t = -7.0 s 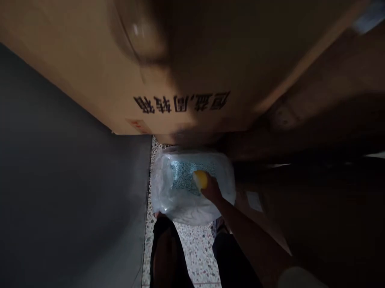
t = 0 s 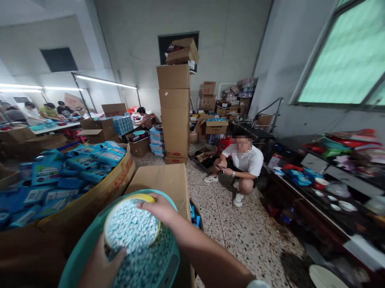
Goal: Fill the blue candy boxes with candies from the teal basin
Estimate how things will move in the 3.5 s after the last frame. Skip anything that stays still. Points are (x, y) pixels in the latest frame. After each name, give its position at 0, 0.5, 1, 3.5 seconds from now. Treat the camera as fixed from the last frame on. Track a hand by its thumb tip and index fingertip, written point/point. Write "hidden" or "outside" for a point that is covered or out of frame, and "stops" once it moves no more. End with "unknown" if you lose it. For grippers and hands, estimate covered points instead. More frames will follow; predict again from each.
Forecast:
yellow plastic bowl: (132, 223) (128, 221) (124, 217) hidden

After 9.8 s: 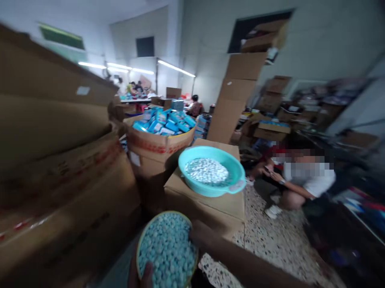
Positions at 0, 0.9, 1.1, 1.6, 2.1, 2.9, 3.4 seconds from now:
yellow plastic bowl: (167, 250) (206, 148) (206, 147) (207, 144) (212, 141) (223, 144) (225, 140)
right hand: (189, 237)/(184, 236) (210, 137)/(209, 139) (212, 139)/(207, 135) (216, 143)/(210, 135) (222, 142)/(215, 132) (224, 158)/(231, 138) (226, 148)/(234, 131)

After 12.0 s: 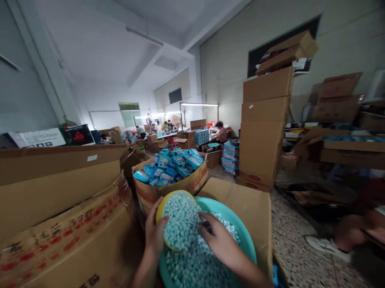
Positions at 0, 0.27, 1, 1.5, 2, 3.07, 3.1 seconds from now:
yellow plastic bowl: (178, 219) (179, 216) (188, 211) (190, 213) (189, 211) (190, 213) (191, 215)
left hand: (166, 213)/(162, 198) (170, 216)/(166, 198) (187, 226)/(185, 201) (189, 228)/(189, 204) (189, 225)/(190, 203) (191, 227)/(190, 203) (192, 230)/(192, 205)
right hand: (198, 224)/(195, 212) (199, 224)/(195, 216) (207, 215)/(209, 226) (207, 215)/(209, 224) (206, 218)/(204, 219) (201, 235)/(192, 224) (201, 235)/(192, 223)

